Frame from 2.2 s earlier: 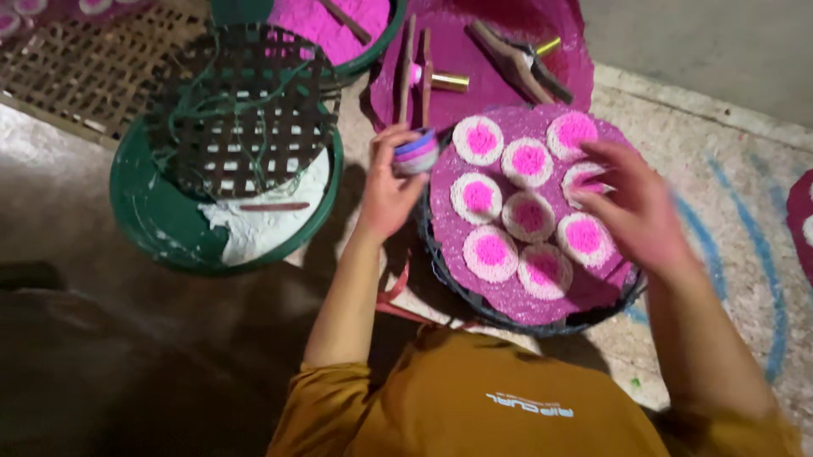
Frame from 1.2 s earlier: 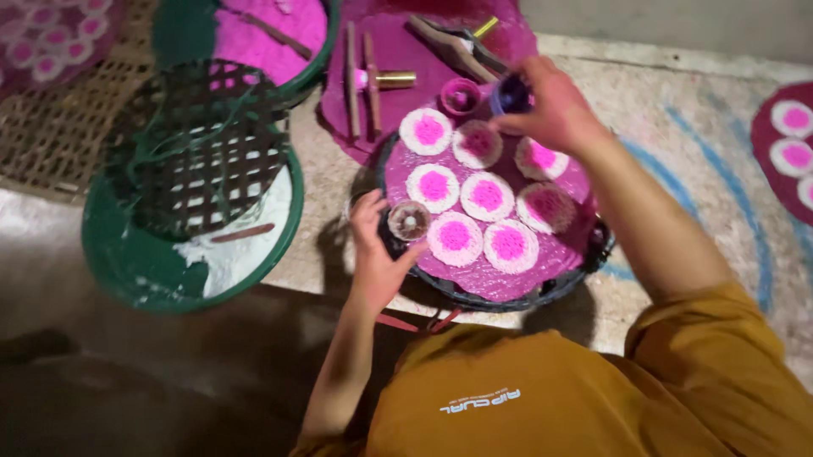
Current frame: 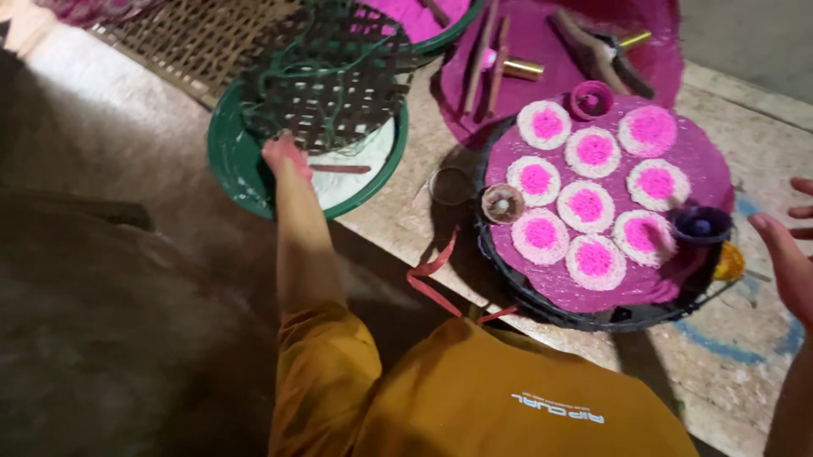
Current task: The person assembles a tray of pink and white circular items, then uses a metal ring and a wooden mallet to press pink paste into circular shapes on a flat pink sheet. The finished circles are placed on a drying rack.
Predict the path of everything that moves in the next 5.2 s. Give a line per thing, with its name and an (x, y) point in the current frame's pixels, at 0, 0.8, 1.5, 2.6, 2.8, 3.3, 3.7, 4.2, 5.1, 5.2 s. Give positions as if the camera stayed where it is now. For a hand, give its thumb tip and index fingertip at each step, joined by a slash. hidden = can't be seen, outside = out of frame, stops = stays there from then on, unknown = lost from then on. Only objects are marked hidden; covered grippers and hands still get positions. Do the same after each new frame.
small blue-purple plastic cup: (701, 226) (701, 226) (720, 251) (690, 281) (685, 287) (685, 287) (685, 287) (685, 287) hidden hidden
round woven rack with green string: (325, 76) (623, 165) (537, 131) (592, 197) (586, 198) (604, 201) stops
left hand: (278, 123)/(275, 119) (475, 158)/(472, 135) (408, 164)/(407, 132) (477, 209)/(461, 171) (479, 218)/(460, 180) (588, 305)/(554, 257) outside outside outside outside

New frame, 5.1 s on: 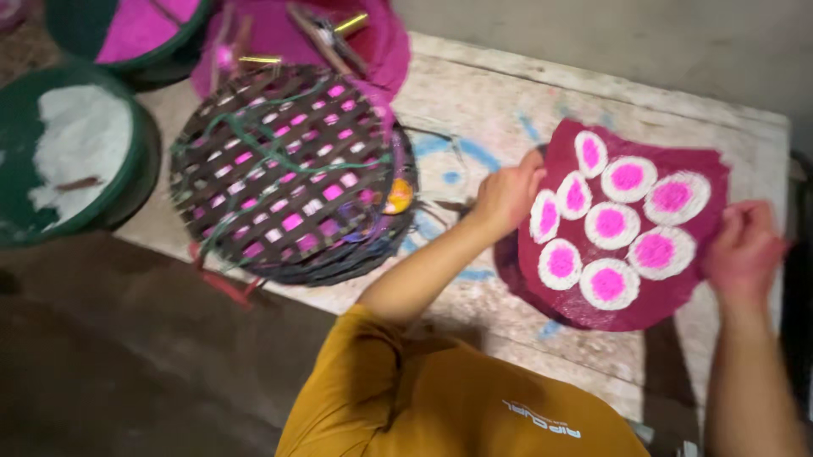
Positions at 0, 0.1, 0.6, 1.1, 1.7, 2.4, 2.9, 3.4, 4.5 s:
round woven rack with green string: (282, 165) (282, 165) (282, 165) (282, 165) (282, 165) (282, 165) (279, 291) (471, 360) outside
dark red mesh sheet with pink and white circles: (620, 223) (589, 194) (325, 145) (357, 155) (357, 155) (357, 155) (389, 146) (612, 167) outside
stack of lined steamer trays with carrying straps: (305, 190) (305, 190) (305, 190) (305, 190) (305, 190) (227, 183) (295, 227) (669, 364) outside
left hand: (539, 172)/(532, 164) (477, 141)/(471, 134) (115, 119)/(112, 117) (103, 182)/(101, 177) (92, 236)/(108, 241) outside/(31, 150) outside/(14, 112) outside outside
right hand: (734, 217)/(728, 220) (709, 169)/(702, 171) (336, 73)/(339, 78) (411, 136)/(417, 143) (456, 142)/(451, 149) (379, 48)/(367, 61) (556, 62)/(535, 80) outside outside

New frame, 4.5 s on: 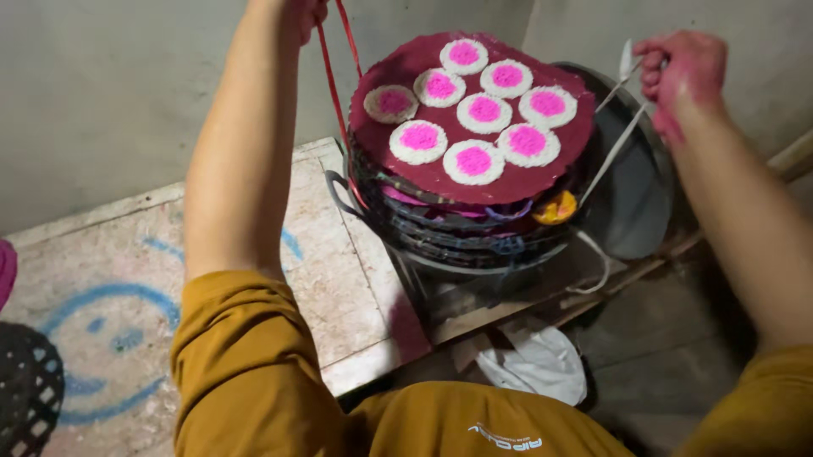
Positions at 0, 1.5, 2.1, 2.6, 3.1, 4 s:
small blue-purple plastic cup: (508, 209) (510, 176) (510, 176) (510, 176) hidden hidden
dark red mesh sheet with pink and white circles: (470, 117) (481, 103) (481, 103) (481, 103) hidden hidden
stack of lined steamer trays with carrying straps: (467, 171) (488, 126) (488, 126) (488, 126) hidden hidden
large domed metal lid: (622, 171) (616, 122) (631, 99) (647, 1) (594, 80) (573, 88)
left hand: outside (261, 221)/(254, 215) (275, 313)/(264, 307) (326, 253)/(311, 243) (567, 176)/(546, 141) (536, 188)/(519, 157)
right hand: (664, 39)/(645, 55) (653, 95)/(645, 78) (651, 64)/(643, 65) outside (563, 34)/(569, 18) (536, 52)/(544, 35)

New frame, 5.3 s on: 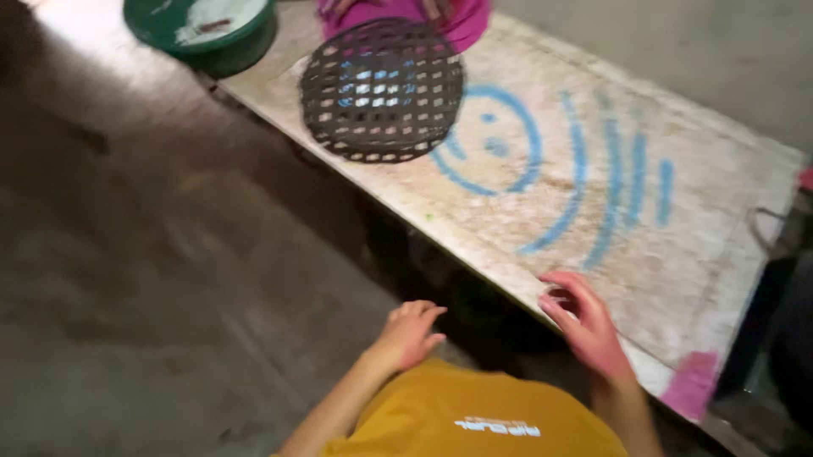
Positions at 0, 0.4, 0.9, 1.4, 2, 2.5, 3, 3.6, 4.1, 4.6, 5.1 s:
round black woven rack: (382, 90) (382, 90) (378, 90) (424, 47) (443, 108) (433, 134) stops
blue plastic container: (376, 84) (376, 84) (376, 84) (345, 74) (428, 108) (418, 114) hidden hidden hidden hidden hidden
wooden dough press with brass tube and pink dough: hidden outside outside outside outside outside (385, 20) (473, 120) (472, 140) (473, 152) (479, 151)
round pink mesh sheets: (404, 15) (404, 15) (404, 15) (404, 15) (404, 15) (404, 15) (404, 15) (404, 15) (394, 10) (397, 4) outside
left hand: (440, 339)/(441, 308) (300, 309)/(293, 286) (277, 162)/(273, 149) (324, 81)/(317, 75) (386, 106)/(392, 100) outside (333, 10)/outside (361, 28)/(366, 11) (378, 35)/(383, 25) (385, 42)/(394, 16) outside
right hand: (541, 301)/(538, 279) (378, 219)/(378, 206) (410, 137)/(409, 138) (424, 128)/(433, 118) (425, 176)/(428, 173) (453, 157)/(464, 155) (331, 21)/(358, 5) (388, 96)/(412, 90) (392, 111)/(414, 104) (397, 123)/(418, 118) (398, 123)/(420, 117)

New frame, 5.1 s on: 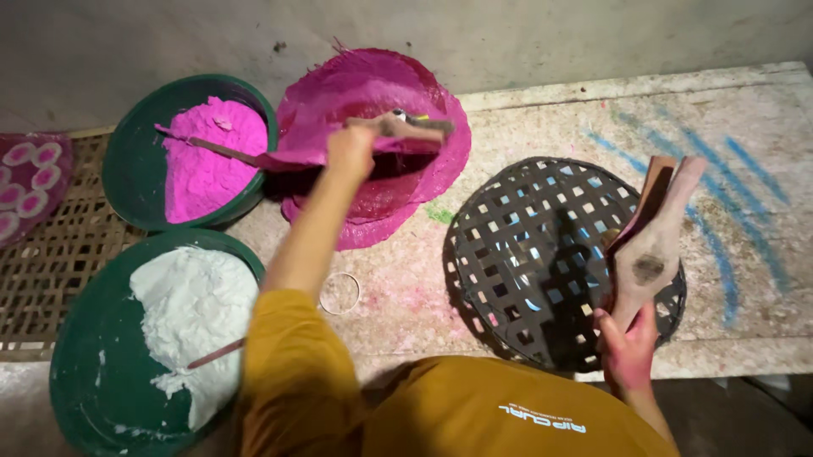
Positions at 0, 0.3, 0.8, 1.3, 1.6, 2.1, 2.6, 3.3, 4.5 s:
wooden dough press with brass tube and pink dough: (648, 254) (681, 274) (781, 314) (781, 308) (750, 248) (706, 241) (762, 301) (543, 289) (498, 258)
dark wooden dough press with brass tube: (404, 127) (412, 152) (423, 189) stops
round pink mesh sheets: (362, 140) (393, 156) (647, 223) (617, 255) (612, 258) (577, 259) (535, 251) stops
small white ring mold: (339, 293) (339, 293) (339, 293) (339, 293) (339, 293) (339, 293) (349, 297) (490, 299) (490, 299)
left hand: (359, 150)/(378, 136) (339, 107)/(349, 85) (540, 292)/(585, 274) (573, 326)/(584, 308) (542, 279)/(508, 243) (482, 278)/(459, 262) (377, 318)/(374, 313) (404, 233)/(447, 227) (381, 226)/(413, 237)
right hand: (600, 314)/(622, 289) (631, 331)/(653, 311) (713, 364)/(745, 347) (726, 353)/(762, 335) (717, 299)/(758, 275) (683, 303)/(711, 277) (719, 319)/(753, 291) (581, 292)/(580, 335) (527, 270)/(537, 275)

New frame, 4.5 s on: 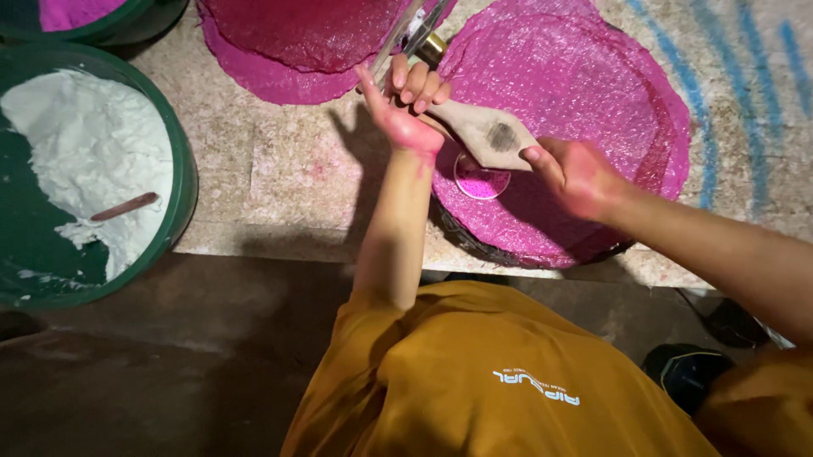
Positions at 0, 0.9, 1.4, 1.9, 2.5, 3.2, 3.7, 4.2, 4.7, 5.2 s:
wooden dough press with brass tube and pink dough: (489, 135) (771, 161) (526, 309) (286, 387) outside outside outside outside (24, 88) (26, 114)
small white ring mold: (481, 175) (474, 154) (470, 89) (470, 89) (470, 89) (470, 89) (470, 89) (470, 89) hidden hidden
wooden spatula with pink dough: outside outside outside outside outside outside outside outside outside (34, 86)
left hand: (355, 67)/(397, 89) (491, 183)/(455, 109) (537, 362)/(573, 277) (277, 363)/(285, 327) outside/(18, 136) outside outside (22, 47)/outside (61, 110)/(44, 88) (50, 122)/outside
right hand: (529, 149)/(533, 158) outside/(713, 222) (581, 339)/(605, 269) (303, 406)/(339, 348) outside outside outside outside (82, 25)/outside (134, 73)/(73, 59)

